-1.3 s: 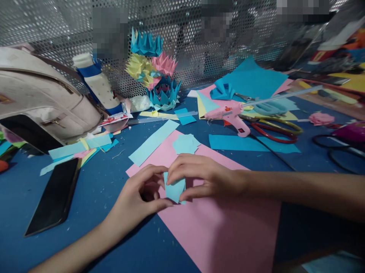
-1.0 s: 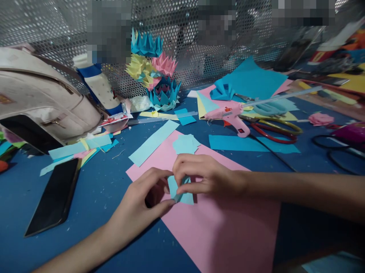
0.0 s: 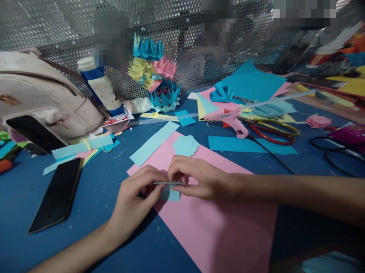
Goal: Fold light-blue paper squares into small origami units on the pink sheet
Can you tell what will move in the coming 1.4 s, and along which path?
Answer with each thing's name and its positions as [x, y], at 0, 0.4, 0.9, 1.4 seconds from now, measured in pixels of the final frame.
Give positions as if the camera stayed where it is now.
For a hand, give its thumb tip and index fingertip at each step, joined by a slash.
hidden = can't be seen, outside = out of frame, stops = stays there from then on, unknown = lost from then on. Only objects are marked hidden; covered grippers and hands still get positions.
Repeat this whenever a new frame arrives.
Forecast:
small light-blue folded paper: [170, 190] [175, 208] [177, 197] [177, 189]
left hand: [164, 184]/[170, 188] [165, 200]/[174, 198] [173, 207]/[175, 197] [168, 226]/[186, 223]
right hand: [176, 188]/[174, 186] [179, 184]/[183, 187] [186, 192]/[188, 193] [183, 175]/[188, 180]

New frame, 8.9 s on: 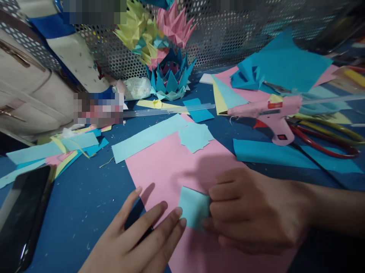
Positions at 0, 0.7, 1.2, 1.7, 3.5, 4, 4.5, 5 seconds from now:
small light-blue folded paper: [194, 208] [195, 210] [194, 210] [195, 210] [197, 224] [199, 232] [202, 238] outside
left hand: [169, 249]/[186, 227] outside/[187, 228] outside/[187, 227] outside/[187, 229] outside/[192, 238] outside/[194, 244] [215, 259]/[230, 215] unknown
right hand: [217, 239]/[230, 235] [223, 222]/[239, 225] [220, 223]/[239, 229] [223, 232]/[233, 235] unknown

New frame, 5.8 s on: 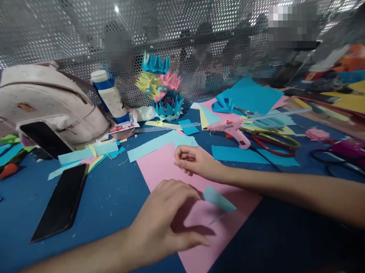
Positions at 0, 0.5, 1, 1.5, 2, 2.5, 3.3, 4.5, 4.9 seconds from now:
small light-blue folded paper: [218, 202] [187, 181] [177, 187] [176, 193] stops
left hand: [214, 241]/[206, 205] [185, 177]/[183, 187] [173, 182]/[171, 177] [175, 184]/[173, 183] [175, 186]/[174, 186] [175, 185]/[174, 186] [175, 184]/[175, 186] [175, 183]/[171, 189] [175, 183]/[172, 188]
right hand: [173, 163]/[180, 163] [186, 151]/[186, 169] [176, 183]/[177, 183] [178, 185]/[179, 189] [179, 186]/[182, 191] [179, 186]/[181, 191] [178, 186]/[180, 191] [179, 182]/[184, 187] [179, 181]/[185, 186]

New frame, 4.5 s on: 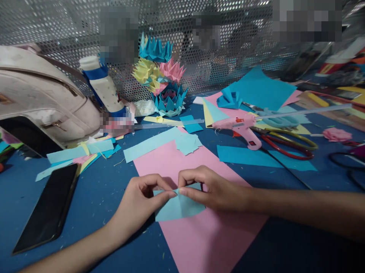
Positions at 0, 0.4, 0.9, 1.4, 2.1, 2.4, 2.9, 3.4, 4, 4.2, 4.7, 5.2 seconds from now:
small light-blue folded paper: [179, 204] [179, 205] [175, 193] [177, 191] [173, 183] [173, 183] [170, 173] [170, 175] [171, 170] [170, 170] stops
left hand: [177, 192]/[171, 198] [177, 191]/[173, 198] [169, 183]/[166, 184] [170, 184]/[164, 192] [170, 181]/[163, 188] [171, 180]/[163, 188] [169, 177]/[165, 183] [167, 175]/[162, 185] [167, 175]/[164, 182] [167, 175]/[162, 182] [166, 176]/[160, 181] [168, 177]/[166, 178]
right hand: [181, 191]/[186, 196] [181, 190]/[188, 196] [177, 188]/[183, 187] [177, 183]/[187, 185] [175, 179]/[187, 176] [176, 175]/[187, 177] [177, 174]/[183, 171] [176, 172]/[187, 171] [178, 169]/[184, 165] [177, 170]/[184, 165] [178, 167]/[186, 164] [181, 163]/[177, 168]

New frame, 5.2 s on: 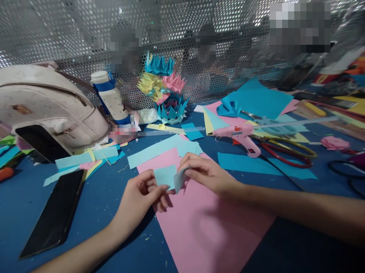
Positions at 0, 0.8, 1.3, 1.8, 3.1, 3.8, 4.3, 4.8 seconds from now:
small light-blue folded paper: [171, 178] [193, 158] [193, 158] hidden hidden hidden hidden hidden
long light-blue paper strip: [155, 150] [166, 149] [154, 153] [176, 185] [176, 166] [174, 168] [176, 170] [176, 171]
left hand: [171, 184]/[168, 184] [158, 154]/[154, 144] [155, 145]/[150, 144] [181, 177]/[177, 173] [170, 173]/[163, 165] [167, 171]/[164, 165] [166, 171]/[162, 174] [166, 172]/[162, 176]
right hand: [183, 170]/[179, 175] [197, 150]/[188, 139] [197, 163]/[185, 157] [194, 170]/[176, 168] [187, 163]/[188, 159] [185, 171]/[186, 161] [184, 163]/[195, 166] [187, 160]/[196, 163]

